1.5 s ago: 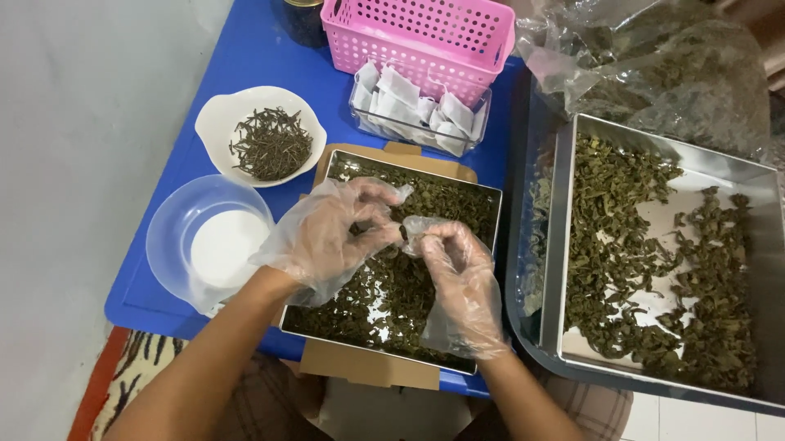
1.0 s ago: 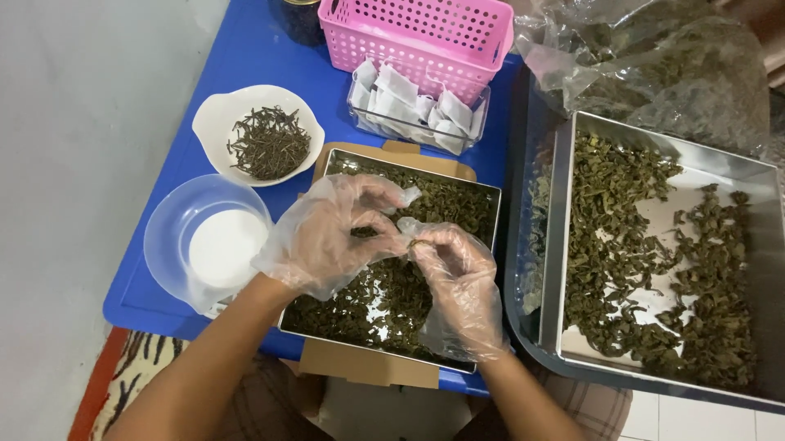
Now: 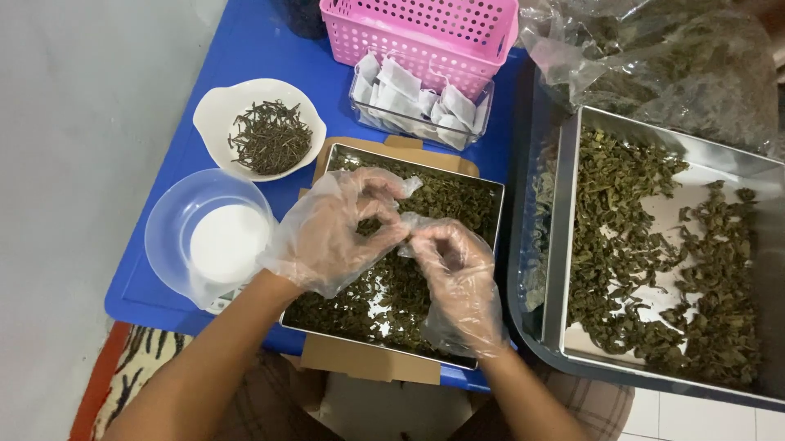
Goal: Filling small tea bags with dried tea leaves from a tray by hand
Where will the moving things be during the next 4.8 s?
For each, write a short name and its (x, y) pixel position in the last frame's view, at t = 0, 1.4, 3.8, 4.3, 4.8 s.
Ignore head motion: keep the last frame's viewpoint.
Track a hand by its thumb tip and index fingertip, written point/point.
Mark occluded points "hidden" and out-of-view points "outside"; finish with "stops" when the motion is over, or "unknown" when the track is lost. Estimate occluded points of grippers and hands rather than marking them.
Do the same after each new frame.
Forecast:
pile of dried tea leaves: (397, 272) (397, 272) (363, 232) (377, 235) (375, 235)
left hand: (413, 215)/(400, 214) (384, 203)/(373, 195) (307, 169)/(315, 159) (234, 138)/(306, 133) (243, 133)/(312, 126)
right hand: (413, 243)/(415, 236) (416, 251)/(412, 248) (393, 260)/(381, 231) (375, 235)/(358, 203) (350, 253)/(351, 213)

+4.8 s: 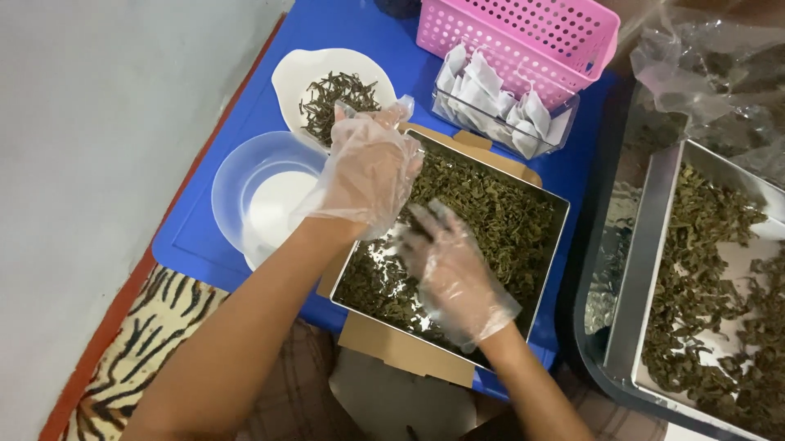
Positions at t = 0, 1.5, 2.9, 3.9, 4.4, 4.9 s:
pile of dried tea leaves: (466, 235) (470, 239) (465, 239) (463, 234) (457, 238) (447, 231)
left hand: (340, 107)/(399, 112) (384, 124)/(405, 114) (340, 115)/(398, 120) (339, 110)/(398, 113) (379, 167)/(407, 121) (369, 227)/(383, 106)
right hand: (420, 247)/(419, 206) (426, 282)/(413, 223) (377, 272)/(382, 271) (429, 299)/(423, 266) (475, 293)/(444, 226) (443, 280)/(430, 239)

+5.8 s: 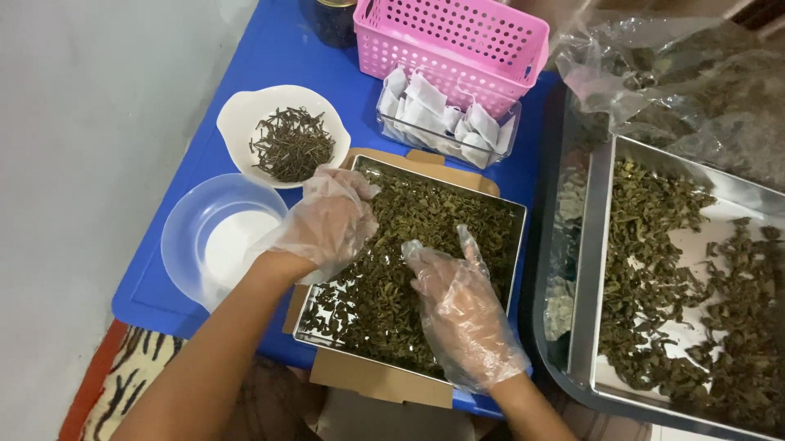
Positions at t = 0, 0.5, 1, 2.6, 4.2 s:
pile of dried tea leaves: (402, 263) (407, 262) (419, 271) (419, 271) (415, 261)
left hand: (359, 184)/(360, 185) (370, 202)/(371, 197) (362, 206)/(373, 198) (433, 254)/(407, 259) (390, 212)/(387, 170)
right hand: (432, 284)/(406, 254) (422, 276)/(411, 252) (427, 274)/(412, 254) (440, 244)/(442, 250) (425, 300)/(410, 275)

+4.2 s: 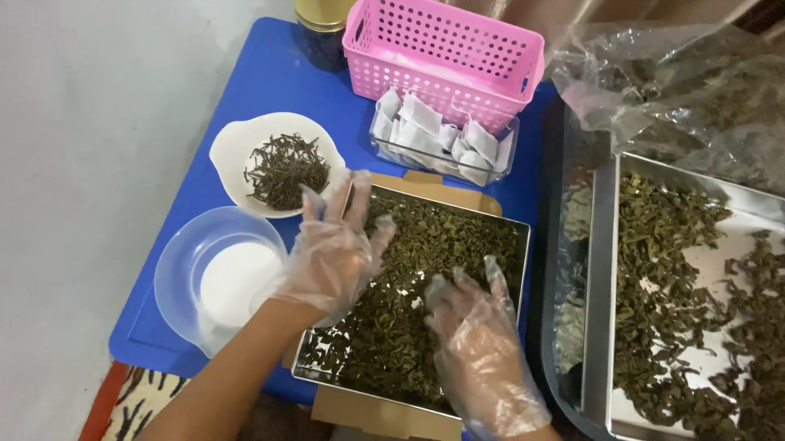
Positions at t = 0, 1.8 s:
pile of dried tea leaves: (411, 294) (402, 322)
left hand: (383, 243)/(379, 199) (404, 310)/(422, 240)
right hand: (425, 332)/(408, 305) (444, 316)/(396, 297)

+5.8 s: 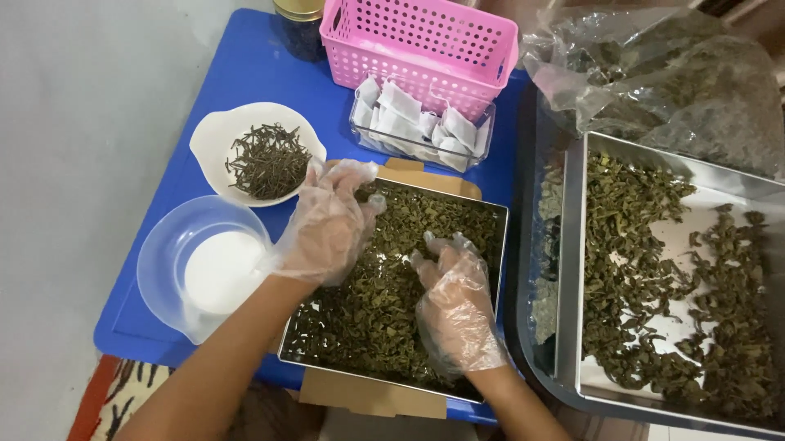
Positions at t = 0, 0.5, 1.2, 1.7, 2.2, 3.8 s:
left hand: (385, 204)/(373, 181) (394, 221)/(393, 217) (389, 209)/(388, 193) (402, 227)/(398, 208) (392, 224)/(394, 207) (337, 209)/(336, 205)
right hand: (429, 277)/(435, 243) (427, 282)/(407, 266) (431, 272)/(420, 242) (431, 266)/(421, 251) (421, 265)/(423, 253) (437, 270)/(420, 243)

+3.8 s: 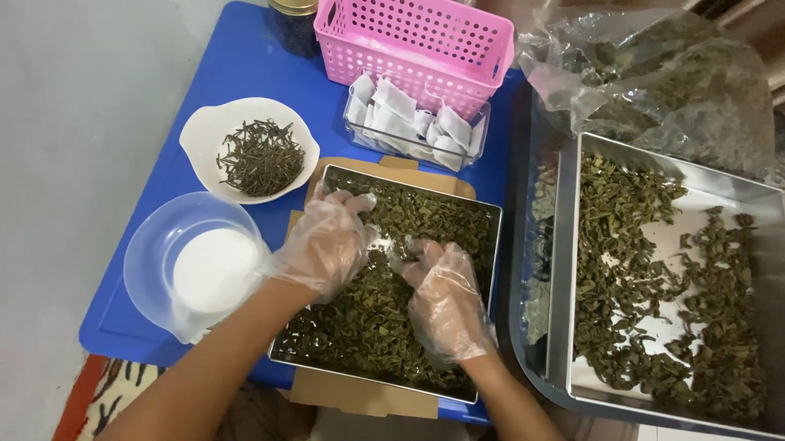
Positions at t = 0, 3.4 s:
left hand: (330, 211)/(329, 207) (325, 191)/(351, 196)
right hand: (431, 273)/(414, 246) (424, 296)/(397, 252)

